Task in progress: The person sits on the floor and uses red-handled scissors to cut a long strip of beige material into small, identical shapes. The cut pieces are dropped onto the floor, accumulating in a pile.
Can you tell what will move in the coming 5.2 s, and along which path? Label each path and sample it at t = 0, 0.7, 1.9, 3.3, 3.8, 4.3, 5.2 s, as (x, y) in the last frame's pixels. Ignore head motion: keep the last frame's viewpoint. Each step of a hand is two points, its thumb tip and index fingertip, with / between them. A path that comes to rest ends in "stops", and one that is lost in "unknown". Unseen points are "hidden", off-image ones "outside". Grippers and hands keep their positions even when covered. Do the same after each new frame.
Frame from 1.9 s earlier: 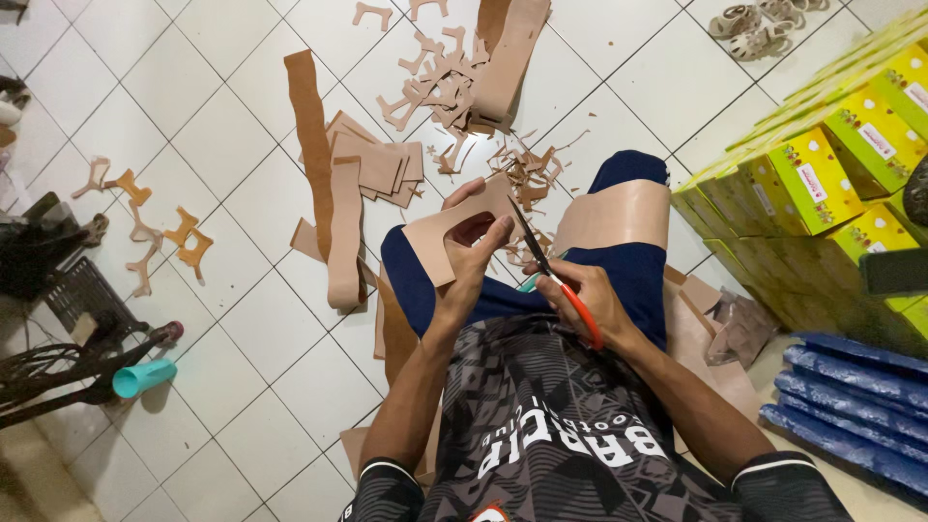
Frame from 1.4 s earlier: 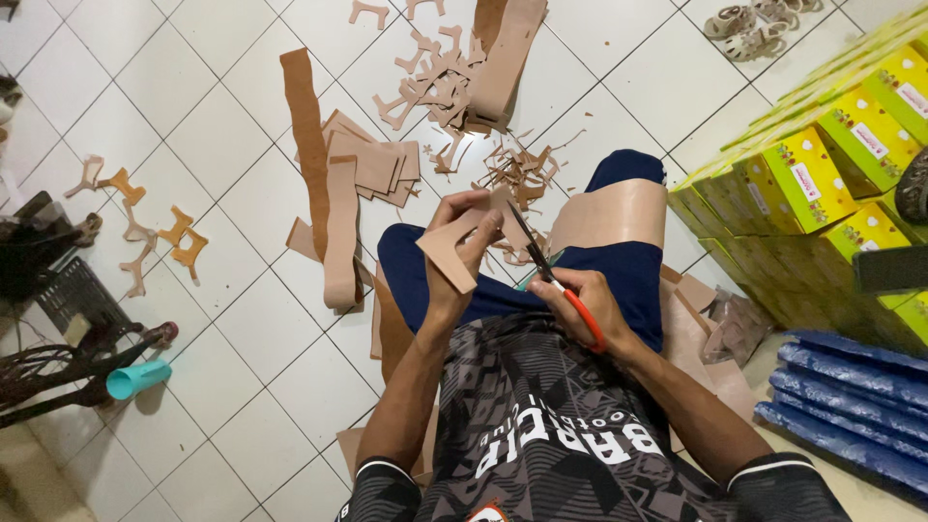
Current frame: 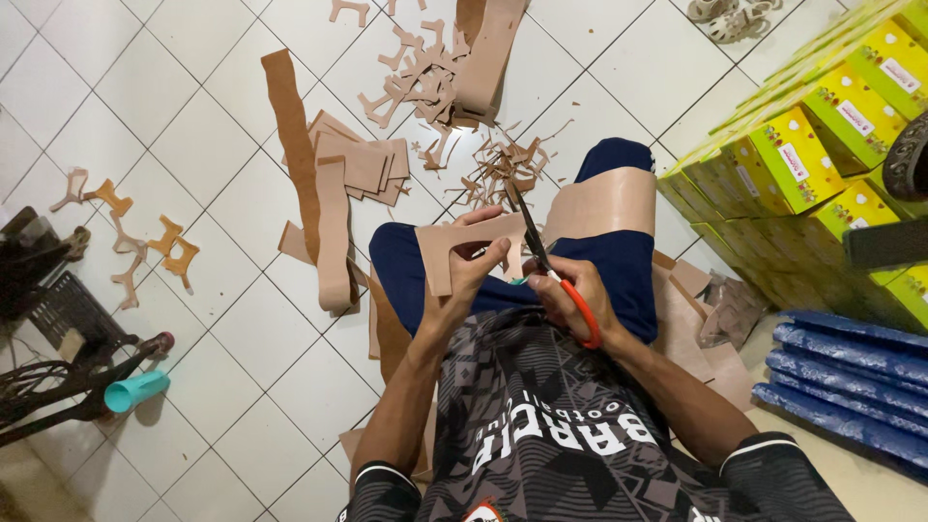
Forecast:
beige cut-out piece: (470, 233) (465, 212) (498, 195) (531, 267) (537, 267) (522, 263) (481, 246)
right hand: (535, 278)/(527, 282) (530, 281)/(516, 279) (538, 285)/(530, 297) (526, 279)/(517, 279) (524, 281)/(519, 283) (533, 276)/(529, 287) (521, 259)/(512, 253)

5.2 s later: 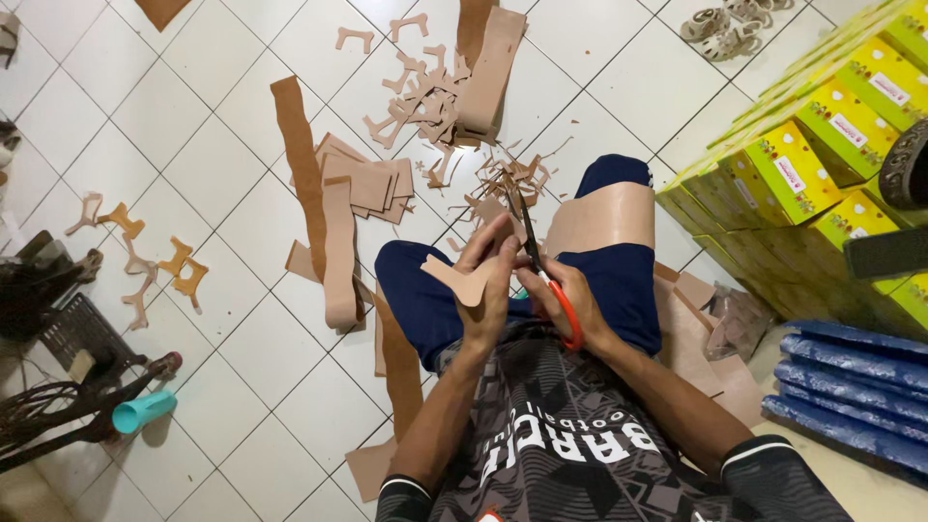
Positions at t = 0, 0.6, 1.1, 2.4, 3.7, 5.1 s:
red-handled scissors: (544, 271) (551, 284) (553, 287) (584, 296) (569, 302) (527, 283)
beige cut-out piece: (484, 261) (472, 257) (476, 263) (377, 305) hidden hidden
long beige strip: (603, 218) (603, 218) (603, 218) (603, 218) (550, 207) (565, 219)
left hand: (512, 244)/(503, 217) (505, 247)/(495, 220) (508, 251)/(509, 234) (412, 252)/(396, 227) (464, 194)/(469, 186) (488, 245)/(472, 216)
right hand: (524, 273)/(515, 268) (532, 285)/(525, 296) (536, 292)/(524, 292) (574, 295)/(564, 311) (556, 302)/(558, 321) (516, 285)/(506, 286)

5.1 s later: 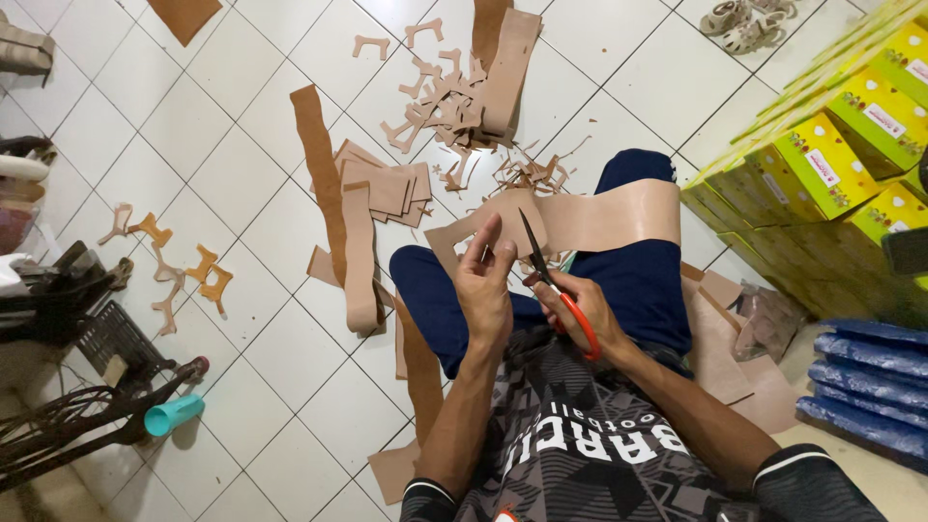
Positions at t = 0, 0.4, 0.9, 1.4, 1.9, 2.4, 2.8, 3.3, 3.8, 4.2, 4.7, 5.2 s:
red-handled scissors: (551, 284) (559, 282) (575, 256) (613, 197) (569, 262) (585, 261) (566, 272) (574, 277) stops
beige cut-out piece: (476, 225) (482, 233) (493, 229) (520, 206) (463, 194) (464, 155) (516, 164) (519, 176) (556, 199) (552, 202) (535, 209) (533, 206)
long beige strip: (594, 219) (599, 218) (629, 213) stops
left hand: (511, 246)/(494, 217) (522, 255)/(508, 226) (527, 262)/(513, 231) (535, 239)/(534, 225) (505, 199)/(494, 186) (489, 201)/(459, 165) (508, 216)/(491, 168) (519, 221)/(501, 173) (530, 233)/(530, 214) (530, 237)/(533, 220) (533, 241)/(532, 229) (530, 233)/(516, 198)
right hand: (540, 286)/(528, 287) (547, 281)/(530, 285) (557, 265)/(552, 272) (582, 212)/(583, 197) (560, 265)/(541, 263) (571, 261)/(564, 273) (552, 277)/(536, 264) (558, 282)/(570, 301) (555, 285)/(553, 290) (565, 284)/(548, 291) (566, 284)/(556, 298) (560, 285)/(562, 303)

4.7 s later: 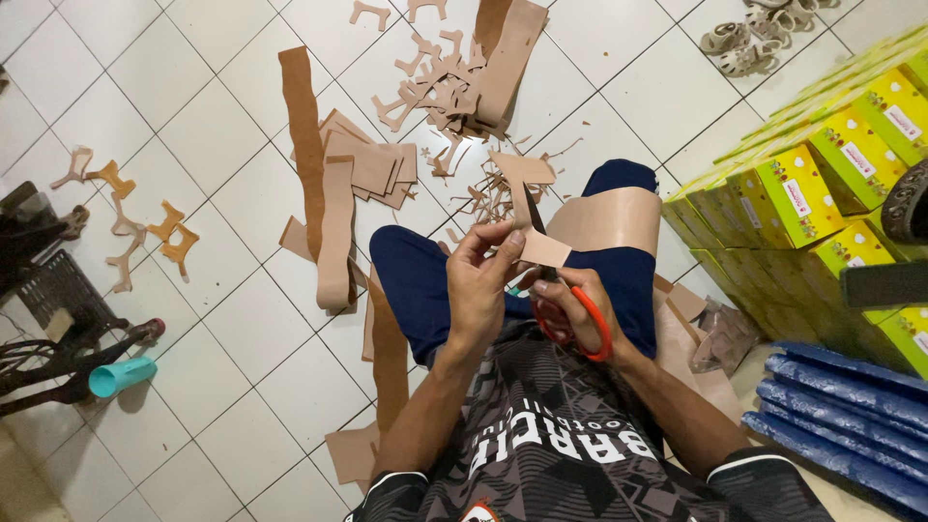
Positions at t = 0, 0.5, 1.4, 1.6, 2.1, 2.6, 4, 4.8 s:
beige cut-out piece: (521, 206) (519, 202) (539, 234) (544, 240) (549, 262) (562, 258) (493, 276) (476, 271)
left hand: (515, 238)/(516, 225) (514, 229)/(503, 192) (529, 232)/(521, 199) (536, 240)/(526, 209) (523, 230)/(523, 209) (520, 233)/(517, 219) (498, 223)/(488, 214) (509, 241)/(505, 230)
right hand: (543, 284)/(531, 297) (536, 284)/(536, 302) (550, 280)/(538, 284) (556, 284)/(539, 280) (540, 283)/(520, 271) (552, 279)/(531, 285) (544, 283)/(540, 285) (550, 289)/(539, 297)

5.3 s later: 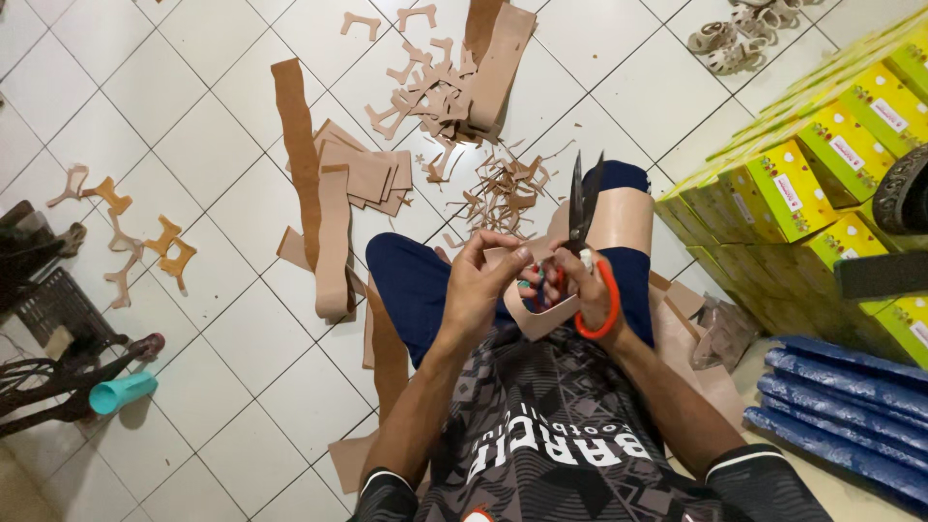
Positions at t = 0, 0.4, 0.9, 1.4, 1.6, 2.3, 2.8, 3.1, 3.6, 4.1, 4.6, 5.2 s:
red-handled scissors: (581, 249) (587, 239) (541, 275) (548, 280) (549, 281) (556, 275) (554, 270) (554, 267) (551, 280) stops
beige cut-out piece: (534, 322) (491, 269) (446, 216) (450, 224) (454, 226) (481, 255) (492, 258) (493, 258) (466, 227) (468, 217) (492, 183) (503, 196)
left hand: (522, 255)/(515, 246) (538, 253)/(526, 243) (493, 218)/(471, 179) (500, 227)/(479, 186) (501, 225)/(483, 190) (517, 241)/(514, 228) (521, 244)/(515, 232) (522, 251)/(516, 237) (503, 244)/(500, 219) (512, 249)/(495, 221) (511, 247)/(484, 199) (510, 242)/(504, 217)
right hand: (565, 252)/(550, 251) (555, 244)/(559, 230) (534, 279)/(519, 270) (533, 283)/(534, 302) (532, 284)/(548, 310) (539, 280)/(529, 292) (533, 277)/(529, 286) (535, 277)/(531, 280) (535, 288)/(529, 295) (531, 283)/(518, 281) (534, 290)/(531, 303) (536, 289)/(522, 293)

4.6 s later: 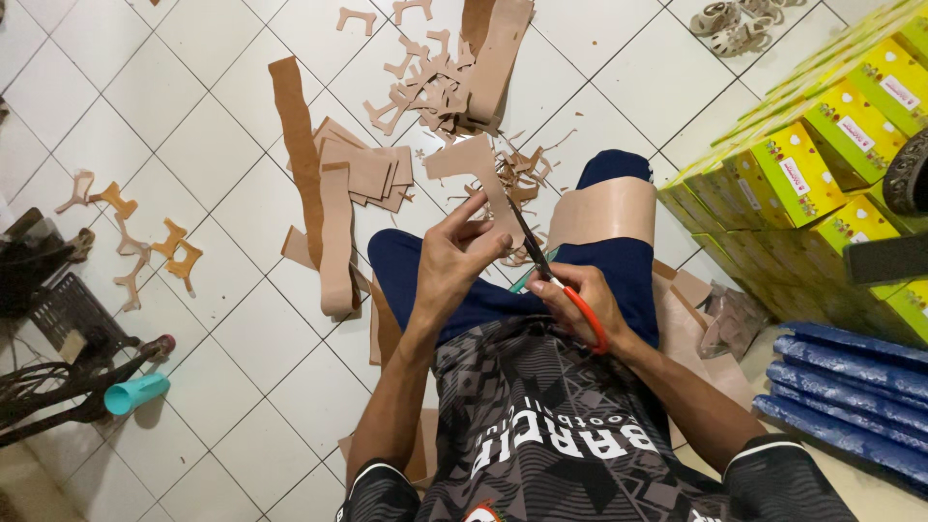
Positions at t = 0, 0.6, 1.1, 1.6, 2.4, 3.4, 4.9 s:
red-handled scissors: (551, 278) (552, 276) (550, 281) (556, 273) (551, 263) (553, 268) (540, 261)
beige cut-out piece: (490, 177) (501, 189) (499, 201) (518, 220) (541, 261) (523, 260) (466, 242)
left hand: (510, 240)/(483, 193) (510, 236)/(503, 210) (503, 225)/(492, 197) (524, 240)/(509, 206) (519, 239)/(511, 217) (517, 244)/(494, 198) (497, 229)/(485, 202)
right hand: (535, 284)/(532, 296) (537, 282)/(524, 286) (535, 287)/(527, 296) (540, 279)/(541, 295) (536, 278)/(524, 280) (540, 276)/(537, 286) (526, 263)/(512, 269)

